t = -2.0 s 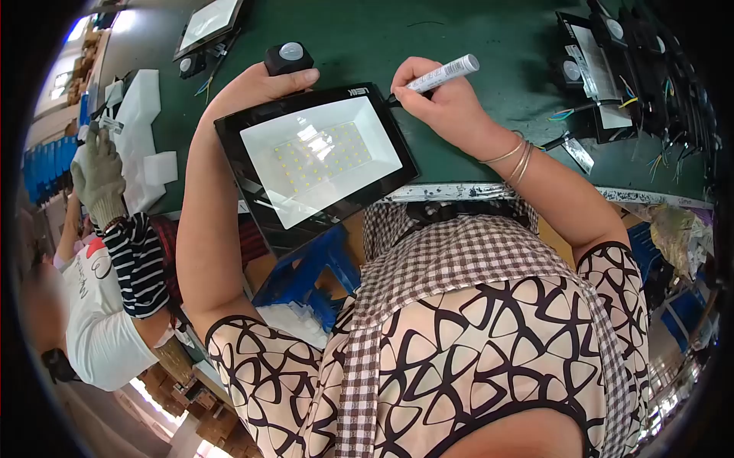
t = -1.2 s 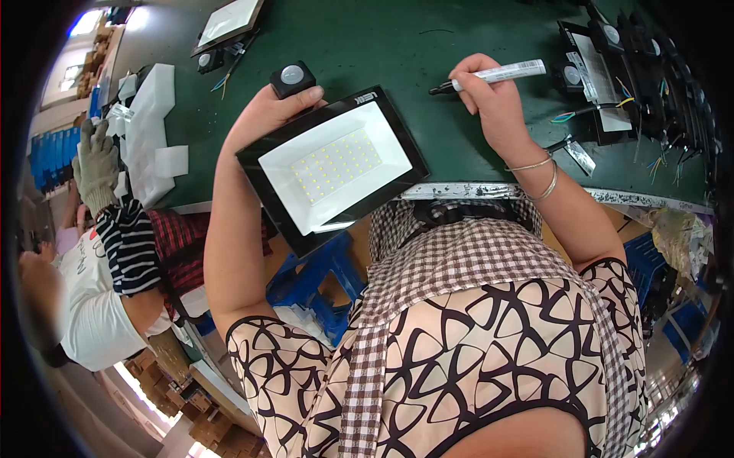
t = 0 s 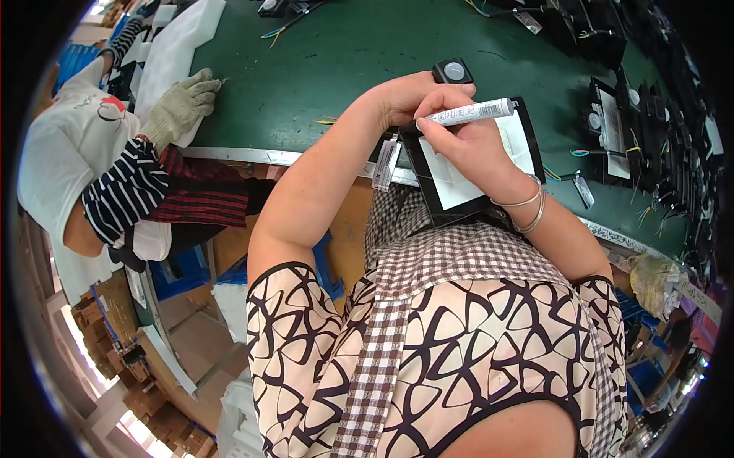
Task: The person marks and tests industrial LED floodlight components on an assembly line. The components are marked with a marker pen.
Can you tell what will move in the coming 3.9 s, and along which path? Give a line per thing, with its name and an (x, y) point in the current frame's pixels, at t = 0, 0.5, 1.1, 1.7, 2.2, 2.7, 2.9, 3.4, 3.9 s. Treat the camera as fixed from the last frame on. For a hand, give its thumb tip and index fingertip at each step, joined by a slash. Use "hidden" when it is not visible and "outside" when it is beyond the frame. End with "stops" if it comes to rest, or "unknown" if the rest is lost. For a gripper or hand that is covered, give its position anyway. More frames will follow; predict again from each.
white marker pen: (468, 113) (464, 114) (458, 118) (478, 110) (599, 159) (579, 130) (551, 120) (567, 115) (612, 151)
black LED floodlight with sensor: (473, 158) (476, 160) (475, 160) (474, 163) (477, 134) (476, 134) (473, 136) (451, 82) (413, 17)
left hand: (472, 81)/(467, 105) (482, 97)/(469, 109) (489, 103)/(463, 115) (480, 101)/(470, 110) (485, 66)/(473, 64) (460, 206)/(470, 205) (460, 209)/(469, 211) unknown
right hand: (423, 124)/(424, 125) (424, 128)/(424, 128) (417, 132)/(419, 130) (433, 127)/(433, 130) (584, 144)/(581, 145) (551, 121)/(550, 122) (522, 116)/(521, 118) (537, 119)/(537, 121) (588, 131)/(590, 133)

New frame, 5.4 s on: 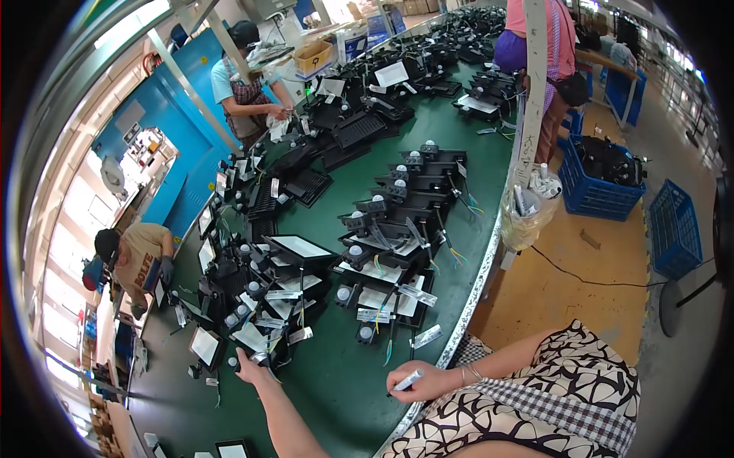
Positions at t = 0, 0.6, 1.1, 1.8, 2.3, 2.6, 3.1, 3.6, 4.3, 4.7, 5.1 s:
white marker pen: (407, 381) (404, 374) (402, 372) (397, 380) (388, 395) (397, 383) (352, 380) (320, 377) (338, 361) (353, 354) (352, 368)
black LED floodlight with sensor: (255, 341) (301, 432) (342, 427) (324, 425) (323, 424) (332, 424) (361, 425) (367, 422) (359, 421) (349, 419) (359, 417)
left hand: (237, 347)/(233, 351) (269, 452)/(276, 452) (313, 448)/(314, 445) (306, 449)/(309, 449) (305, 450)/(308, 446) (305, 446)/(306, 446) (316, 432)/(323, 434) (323, 427)/(326, 428) (299, 431)/(312, 426) (302, 421)/(303, 419) (398, 443)/(398, 438)
right hand: (394, 395)/(395, 389) (390, 386)/(391, 385) (392, 386)/(391, 384) (388, 394)/(386, 392) (379, 410)/(377, 409) (388, 397)/(387, 396) (342, 398)/(342, 397) (316, 395)/(318, 393) (328, 371)/(327, 371) (339, 362)/(338, 362) (339, 383)/(338, 381)

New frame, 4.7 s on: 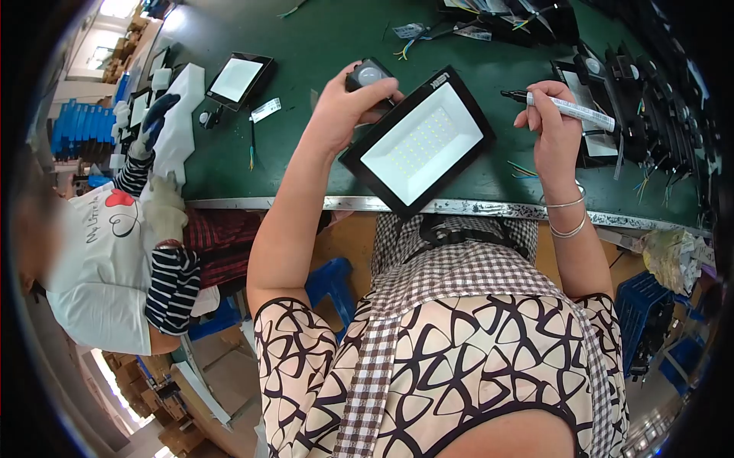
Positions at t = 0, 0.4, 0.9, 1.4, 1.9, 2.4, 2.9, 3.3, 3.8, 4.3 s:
white marker pen: (560, 106) (544, 113) (522, 109) (575, 175) (577, 201) (566, 215) (565, 221) (569, 202) (518, 115) (496, 123)
black LED floodlight with sensor: (420, 142) (432, 153) (432, 159) (373, 70) (246, 61) stops
black LED floodlight with sensor: hidden hidden hidden outside outside outside outside (395, 97) (406, 132) (397, 159)
left hand: (394, 84)/(387, 85) (438, 228)/(450, 225) (438, 229)/(449, 232) (359, 93)/(340, 73) (243, 65)/(221, 61) outside outside (327, 91)/(337, 96) (340, 107)/(344, 115) (333, 141)/(338, 146)
right hand: (536, 90)/(531, 88) (509, 103)/(505, 100) (491, 112)/(492, 114) (544, 166)/(546, 167) (555, 185)/(559, 186) (551, 192)/(559, 184) (550, 194)/(558, 186) (546, 184)/(550, 181) (490, 111)/(488, 110) (467, 124)/(467, 127)

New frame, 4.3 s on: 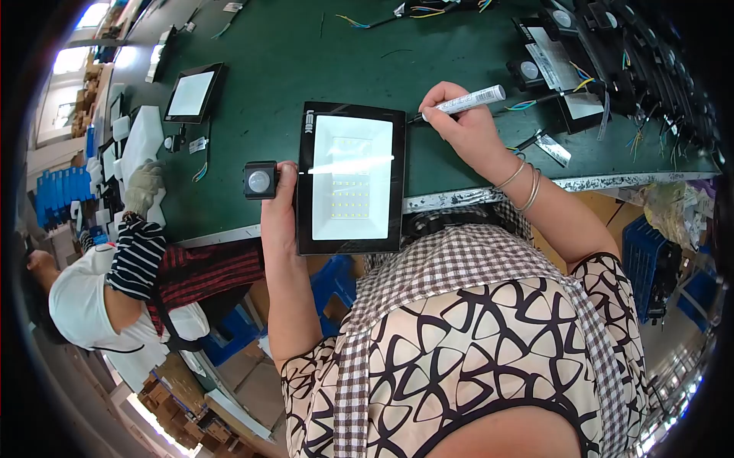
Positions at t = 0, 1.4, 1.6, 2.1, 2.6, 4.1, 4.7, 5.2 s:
white marker pen: (459, 104) (458, 111) (451, 126) (448, 123) (460, 97) (471, 104) (455, 168) (435, 171)
black LED floodlight with sensor: (351, 177) (318, 195) (315, 183) (318, 183) (344, 191) (328, 102) stops
left hand: (286, 165)/(295, 168) (278, 138)/(286, 152) (283, 121)/(294, 134) (288, 124)/(298, 137) (310, 138)/(327, 152) (271, 123)/(278, 125) (289, 128)/(290, 127) (300, 125)/(289, 124)
right hand: (426, 113)/(427, 115) (423, 125)/(425, 126) (418, 144)/(421, 144) (414, 136)/(415, 138) (424, 104)/(426, 106) (434, 109)/(436, 110) (411, 178)/(412, 172) (393, 182)/(395, 175)

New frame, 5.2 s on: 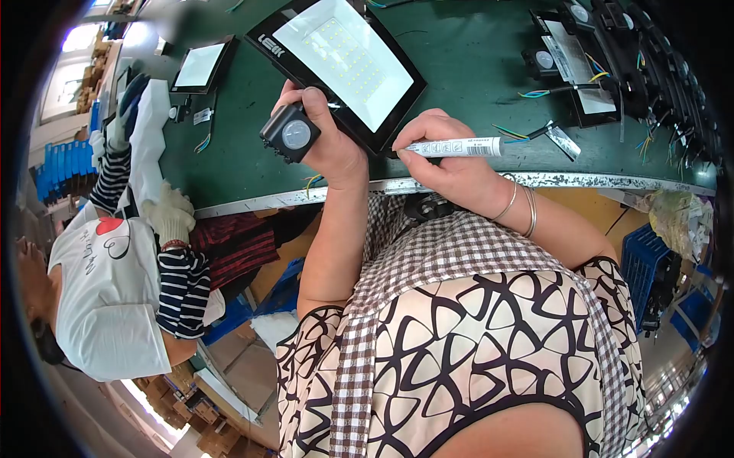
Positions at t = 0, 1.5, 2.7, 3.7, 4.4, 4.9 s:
white marker pen: (447, 148) (497, 113) (520, 120) (543, 137) (539, 182) (542, 186)
black LED floodlight with sensor: (342, 66) (339, 61) (381, 142) (268, 64) (209, 67) (209, 67)
left hand: (312, 94)/(301, 92) (290, 84)/(293, 78) (386, 223)/(400, 224) (219, 77)/(195, 75) outside outside
right hand: (404, 156)/(406, 148) (459, 106)/(459, 106) (481, 114)/(481, 111) (510, 126)/(512, 125) (514, 164)/(521, 160) (516, 166)/(525, 161)

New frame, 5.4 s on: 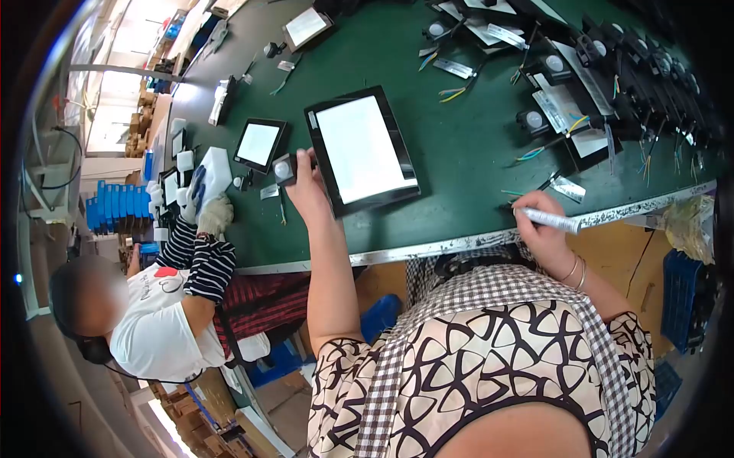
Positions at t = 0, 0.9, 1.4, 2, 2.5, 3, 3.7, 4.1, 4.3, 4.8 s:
white marker pen: (545, 218) (496, 211) (498, 216) (466, 223) (449, 227) (512, 193) (459, 221) (469, 214) stops
black LED floodlight with sensor: (360, 149) (411, 188) stops
left hand: (301, 153)/(308, 151) (352, 178)/(354, 178) (352, 179)/(353, 180) (355, 179)/(353, 180) (356, 179)/(353, 179) (355, 175)/(354, 176) (361, 174)/(361, 176) stops
right hand: (518, 212)/(520, 208) (471, 219)/(473, 217) (476, 218)/(479, 217) (438, 232)/(440, 230) (428, 235)/(431, 232) (483, 199)/(483, 199) (433, 232)/(434, 229) (439, 225)/(442, 224) (436, 229)/(438, 228) (437, 231)/(440, 230)

